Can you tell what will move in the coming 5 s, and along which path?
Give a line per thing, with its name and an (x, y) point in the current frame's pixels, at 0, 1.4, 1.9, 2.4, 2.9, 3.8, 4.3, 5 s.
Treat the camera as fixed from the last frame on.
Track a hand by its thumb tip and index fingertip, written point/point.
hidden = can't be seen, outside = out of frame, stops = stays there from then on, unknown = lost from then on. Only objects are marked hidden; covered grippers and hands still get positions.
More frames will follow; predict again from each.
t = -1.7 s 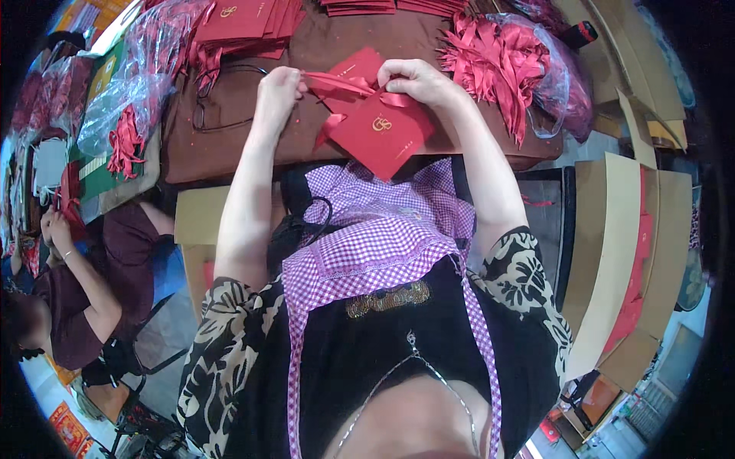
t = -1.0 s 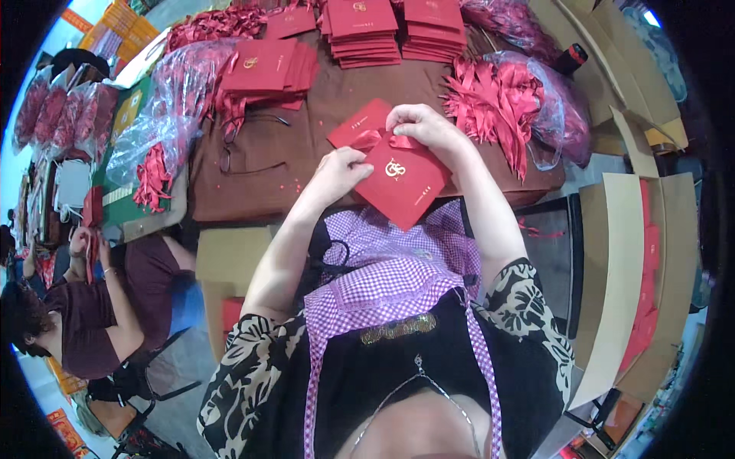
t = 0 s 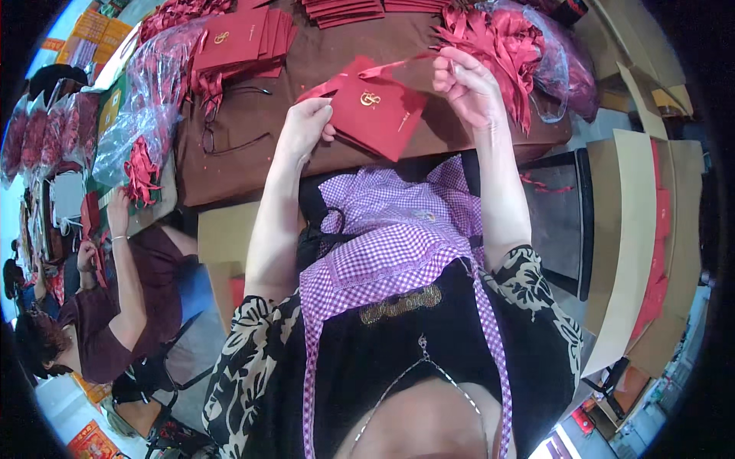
red paper gift bag with gold logo: (377, 112) (375, 107) (371, 106) (372, 108) (377, 128) (372, 103) stops
left hand: (331, 108)/(335, 105) (344, 117)/(348, 102) (345, 114)/(349, 100) (351, 116)/(352, 109) (348, 117)/(353, 111) (351, 119)/(346, 107) (356, 121)/(352, 110) (351, 117)/(349, 105)
right hand: (459, 66)/(444, 53) (376, 114)/(378, 109) (374, 113)/(380, 109) (372, 114)/(379, 111) (375, 113)/(382, 111) (370, 120)/(378, 118) stops

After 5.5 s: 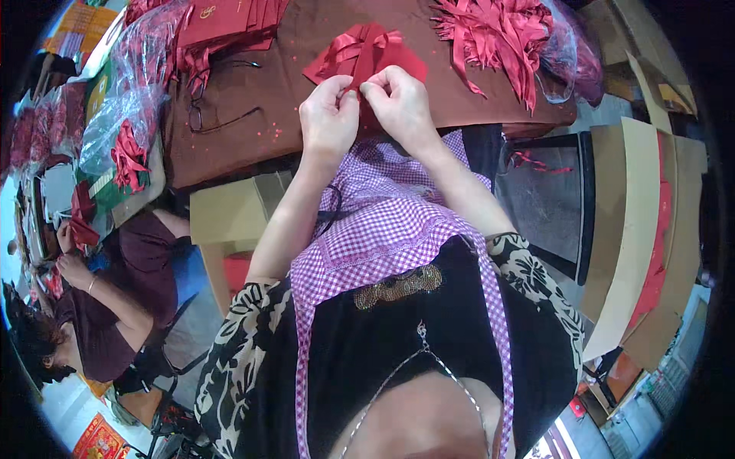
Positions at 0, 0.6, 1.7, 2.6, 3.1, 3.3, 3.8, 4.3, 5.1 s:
red paper gift bag with gold logo: (370, 67) (377, 66) (391, 131) (386, 160) (369, 154) (374, 152) (375, 167) (344, 129) (356, 127)
red satin ribbon: (380, 48) (383, 49) (376, 100) (339, 102) (366, 102) (377, 109) (329, 79) (326, 81) (341, 78)
left hand: (350, 92)/(348, 80) (351, 95)/(348, 82) (351, 103)/(362, 97) (289, 88)/(297, 90) (335, 118)/(343, 109) (343, 120)/(351, 112) (359, 137)/(367, 133) (312, 109)/(320, 99) (316, 111)/(322, 97)
right hand: (365, 87)/(374, 88) (361, 90)/(370, 91) (377, 95)/(373, 92) (386, 121)/(387, 117) (392, 68)/(377, 68) (381, 68)/(375, 69) (340, 88)/(345, 84) (361, 45)/(362, 27) (370, 30)/(370, 48)

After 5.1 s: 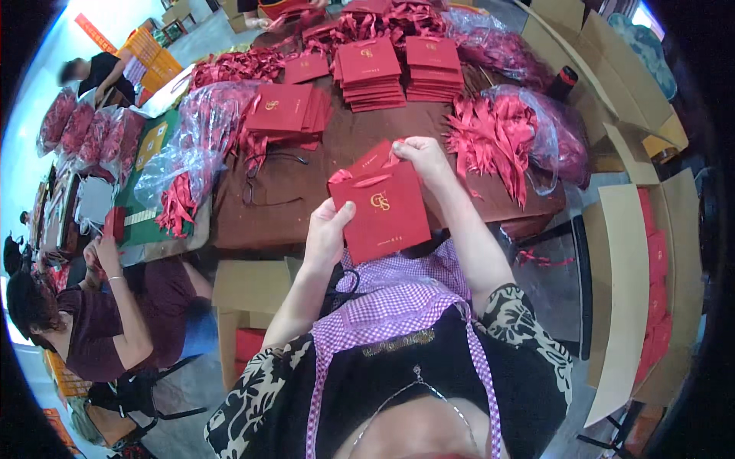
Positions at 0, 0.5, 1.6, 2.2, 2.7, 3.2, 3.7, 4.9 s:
red paper gift bag with gold logo: (380, 212) (263, 84) (299, 109) (288, 107) stops
red paper gift bag with gold logo: (374, 160) (374, 160) (374, 160) (374, 160) (393, 177) (396, 184) (393, 175) (410, 190)
red satin ribbon: (370, 180) (237, 87) (249, 128) hidden hidden hidden hidden hidden
red satin ribbon: (463, 174) (463, 174) (463, 174) (461, 170) (468, 165) (461, 160) (458, 165) hidden
left hand: (349, 204)/(354, 194) (248, 101)/(251, 99) (301, 111)/(284, 97) (294, 89)/(283, 77) (374, 166)/(355, 154) (366, 172)/(362, 160) (353, 180)/(347, 168) (390, 193)/(398, 168)
right hand: (394, 143)/(393, 158) (402, 176)/(395, 183) (422, 192)/(423, 182) (478, 194)/(483, 187) (471, 188)/(470, 179) (445, 176)/(442, 170) (426, 184)/(428, 180) (419, 167)/(417, 160)

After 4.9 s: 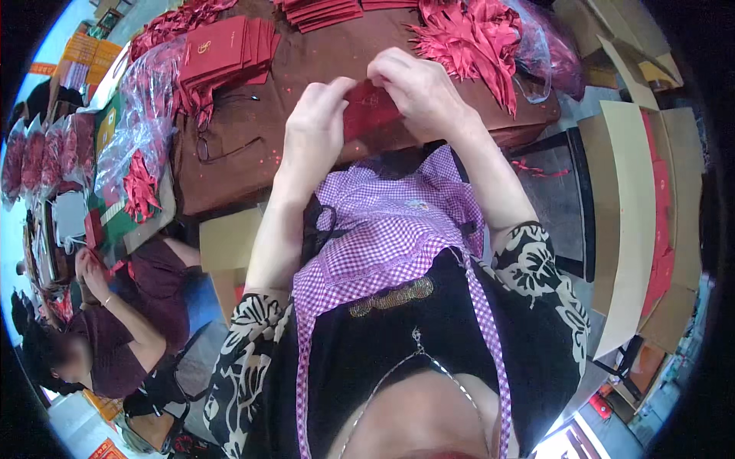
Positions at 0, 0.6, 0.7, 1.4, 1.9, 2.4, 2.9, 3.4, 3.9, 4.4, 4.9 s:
red paper gift bag with gold logo: (370, 109) (356, 106) (356, 106) (351, 111) (352, 116) (357, 122) (358, 125) (353, 127) stops
red satin ribbon: hidden (413, 129) (416, 129) (414, 111) (405, 154) (403, 150) (395, 148) (391, 158) (384, 157) (382, 160) (388, 159)
left hand: (354, 116)/(358, 85) (313, 109)/(305, 98) (315, 104)/(306, 99) (318, 102)/(319, 85) (327, 99)/(330, 84) (339, 103)/(338, 89) stops
right hand: (385, 80)/(380, 73) (400, 93)/(395, 91) (401, 92)/(397, 89) (412, 78)/(399, 58) (373, 95)/(361, 90) (365, 99)/(359, 91) (356, 94)/(354, 88) stops

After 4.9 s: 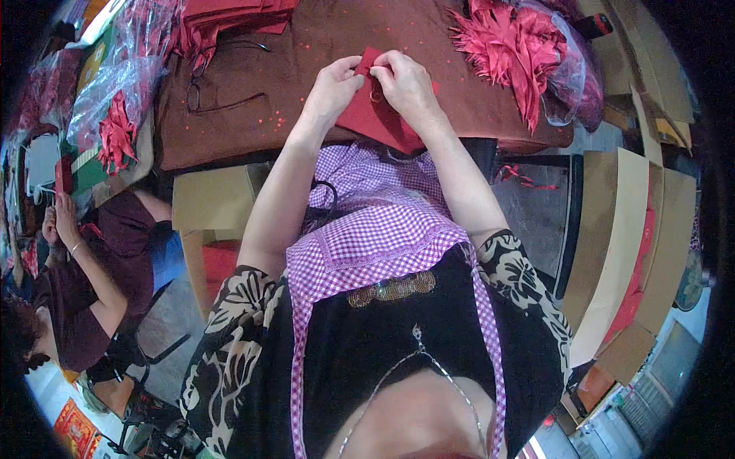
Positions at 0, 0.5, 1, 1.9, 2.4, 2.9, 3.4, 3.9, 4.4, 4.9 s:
red paper gift bag with gold logo: (374, 108) (386, 101) (389, 106) (395, 103) (387, 96) (388, 90) (386, 90) (384, 78) (387, 75) (393, 73)
red satin ribbon: (400, 143) (401, 148) (392, 88) (404, 80) (418, 74) (418, 56) (397, 69) (387, 63) (387, 62) (383, 59)
left hand: (363, 77)/(365, 61) (364, 72)/(370, 69) (336, 61)/(339, 63) (359, 97)/(348, 87) (353, 82)/(342, 79) (342, 83)/(344, 78) (341, 90)/(349, 80) (343, 88)/(348, 78) (344, 86)/(347, 76) (350, 84)/(354, 76)
right hand: (377, 69)/(382, 64) (375, 69)/(379, 66) (400, 62)/(397, 58) (435, 79)/(434, 70) (465, 83)/(460, 76) (477, 83)/(470, 59) (416, 90)/(420, 87) (372, 96)/(377, 94) stops

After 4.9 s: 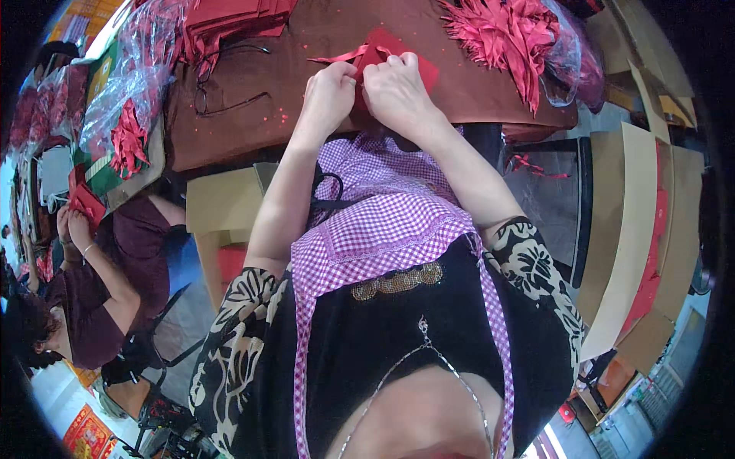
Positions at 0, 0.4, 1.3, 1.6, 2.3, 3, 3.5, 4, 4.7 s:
red paper gift bag with gold logo: (388, 64) (390, 64) (383, 66) (390, 64) (380, 83) (388, 109) (387, 113) (391, 120) (384, 130)
red satin ribbon: (377, 52) (376, 50) (374, 51) (375, 50) (359, 63) (379, 104) (383, 111) (380, 115) (338, 89)
left hand: (348, 78)/(351, 70) (350, 83)/(349, 70) (349, 85)/(348, 71) (351, 86)/(350, 73) (346, 82)/(346, 70) (357, 91)/(363, 85) (362, 94)/(364, 94) (361, 92)/(364, 93) (299, 66)/(306, 70)
right hand: (370, 84)/(376, 84) (366, 82)/(374, 84) (367, 83)/(373, 82) (370, 84)/(374, 82) (375, 68)/(372, 59) (380, 83)/(377, 81) (381, 89)/(380, 85) (385, 96)/(383, 92) (385, 108)/(383, 105)

